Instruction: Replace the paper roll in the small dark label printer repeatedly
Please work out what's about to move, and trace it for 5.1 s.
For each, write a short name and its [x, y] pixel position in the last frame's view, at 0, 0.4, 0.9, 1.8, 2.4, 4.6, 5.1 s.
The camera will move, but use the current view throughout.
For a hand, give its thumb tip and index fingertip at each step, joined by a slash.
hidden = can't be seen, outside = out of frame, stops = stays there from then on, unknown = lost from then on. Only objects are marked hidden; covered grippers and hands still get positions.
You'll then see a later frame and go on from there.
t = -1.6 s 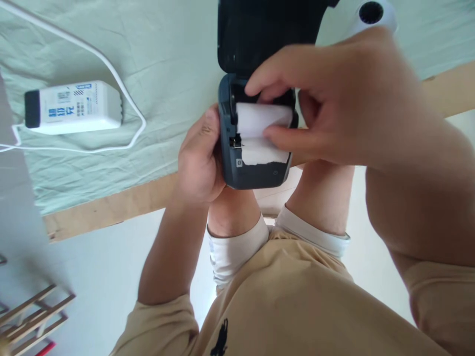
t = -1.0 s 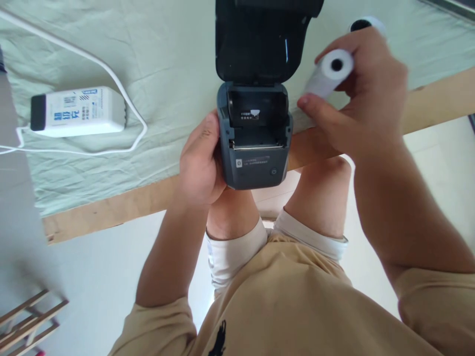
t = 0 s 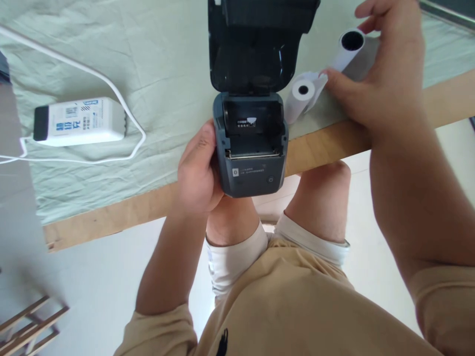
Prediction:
thin white paper roll with wide black core: [345, 53] [363, 46] [284, 108] [255, 134] [253, 138] hidden [250, 133]
left hand: [205, 118]/[236, 132] [202, 115]/[233, 135] [231, 129]/[244, 131] [233, 128]/[244, 133] [254, 156]/[229, 103] [203, 111]/[232, 137] [206, 113]/[232, 131]
right hand: [326, 90]/[342, 33] [342, 79]/[368, 40] [275, 145]/[290, 115] [268, 128]/[257, 134] [265, 163]/[273, 175] [266, 162]/[288, 150] [251, 146]/[261, 127]

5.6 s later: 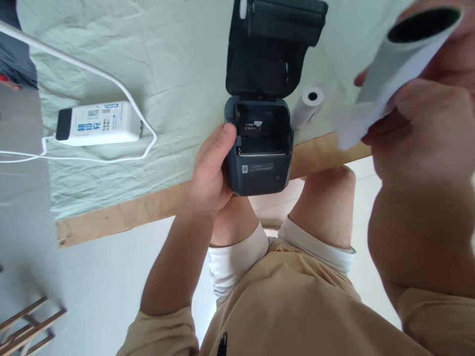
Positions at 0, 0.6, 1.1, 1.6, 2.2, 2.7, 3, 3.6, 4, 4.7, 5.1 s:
thick white paper roll with narrow core: [307, 106] [307, 106] [311, 101] [320, 100] [264, 138] [264, 134] [267, 135] hidden hidden hidden hidden
thin white paper roll with wide black core: [317, 101] [360, 76] [372, 71] stops
left hand: [226, 111]/[255, 129] [221, 109]/[254, 126] [218, 108]/[256, 130] [230, 118]/[257, 130] [253, 139]/[252, 127] [264, 157]/[244, 117] [266, 160]/[244, 113] [253, 138]/[249, 124] [256, 136]/[252, 124] [256, 135]/[252, 124] [222, 119]/[246, 125]

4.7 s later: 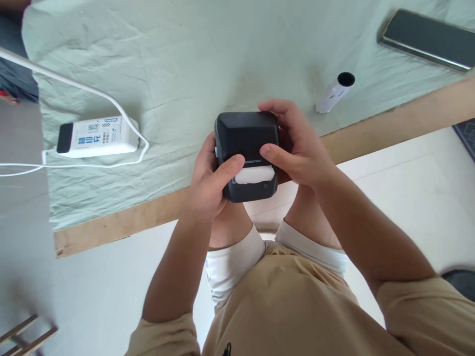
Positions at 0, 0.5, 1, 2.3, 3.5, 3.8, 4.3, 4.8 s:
thick white paper roll with narrow core: hidden hidden hidden [305, 116] [286, 112] stops
thin white paper roll with wide black core: [335, 92] [335, 92] [335, 92] [335, 92] [338, 89] [296, 115] [240, 129] [243, 140]
left hand: [242, 147]/[240, 136] [213, 132]/[234, 137] [219, 132]/[232, 141] [204, 125]/[234, 138] [207, 121]/[238, 137] [226, 135]/[239, 138] stops
right hand: [258, 151]/[255, 111] [258, 148]/[255, 111] [253, 168]/[262, 106] [278, 129]/[288, 116] [317, 101]/[348, 55] [294, 128]/[304, 104] [254, 129]/[260, 130] [252, 133]/[250, 133]

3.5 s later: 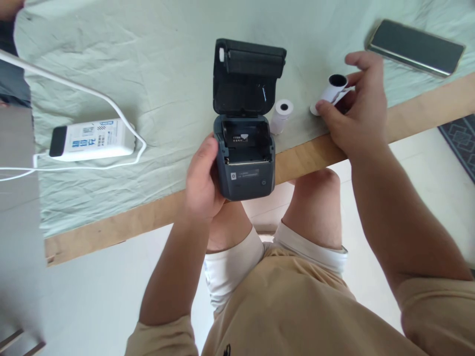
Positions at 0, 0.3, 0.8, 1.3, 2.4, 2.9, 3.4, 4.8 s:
thin white paper roll with wide black core: [331, 93] [293, 116] [241, 129] [243, 141] [245, 149] [246, 150] hidden hidden
left hand: [207, 124]/[237, 138] [225, 137]/[237, 140] [226, 136]/[236, 138] [228, 138]/[236, 142] [249, 165]/[227, 125] [251, 162]/[228, 124] [252, 168]/[228, 127] [230, 150]/[234, 128]
right hand: [312, 104]/[340, 62] [291, 129]/[300, 107] [252, 131]/[258, 132] [250, 135]/[248, 135] [258, 158]/[254, 151] [264, 164]/[263, 160] unknown

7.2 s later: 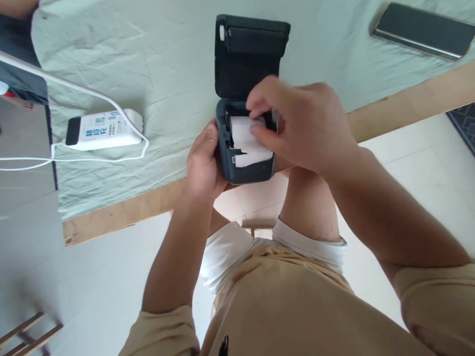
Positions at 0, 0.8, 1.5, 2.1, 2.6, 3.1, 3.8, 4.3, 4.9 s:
thick white paper roll with narrow core: [283, 101] [283, 101] [284, 104] [276, 103] [246, 133] hidden hidden hidden [243, 117]
thin white paper roll with wide black core: [249, 130] [338, 79] [319, 81] stops
left hand: [209, 111]/[231, 127] [215, 115]/[235, 127] [208, 110]/[237, 126] [226, 117]/[240, 125] [239, 126]/[230, 107] [252, 144]/[233, 111] [218, 106]/[239, 113] [202, 114]/[228, 121] [202, 111]/[226, 117]
right hand: [258, 128]/[253, 113] [285, 119]/[288, 82] [286, 116]/[273, 96] [277, 125]/[279, 93] [253, 152]/[250, 157] [283, 115]/[284, 75] [260, 133]/[255, 96] [258, 149]/[260, 96] [270, 61]/[283, 50]

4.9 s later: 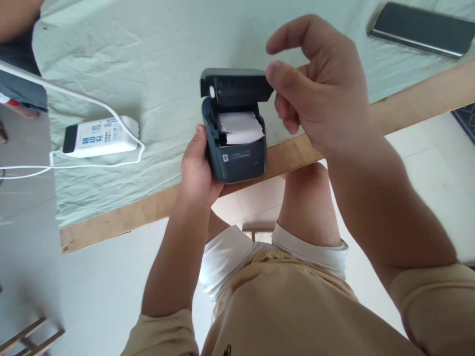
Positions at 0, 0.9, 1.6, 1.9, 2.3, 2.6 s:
thick white paper roll with narrow core: [237, 123] [302, 100] [274, 117] stops
left hand: [194, 119]/[219, 123] [196, 121]/[222, 124] [182, 116]/[223, 127] stops
right hand: [257, 69]/[271, 57] [283, 106]/[290, 102] [299, 98]/[317, 29] [291, 95]/[304, 80] [293, 108]/[302, 74] [302, 107]/[300, 77]

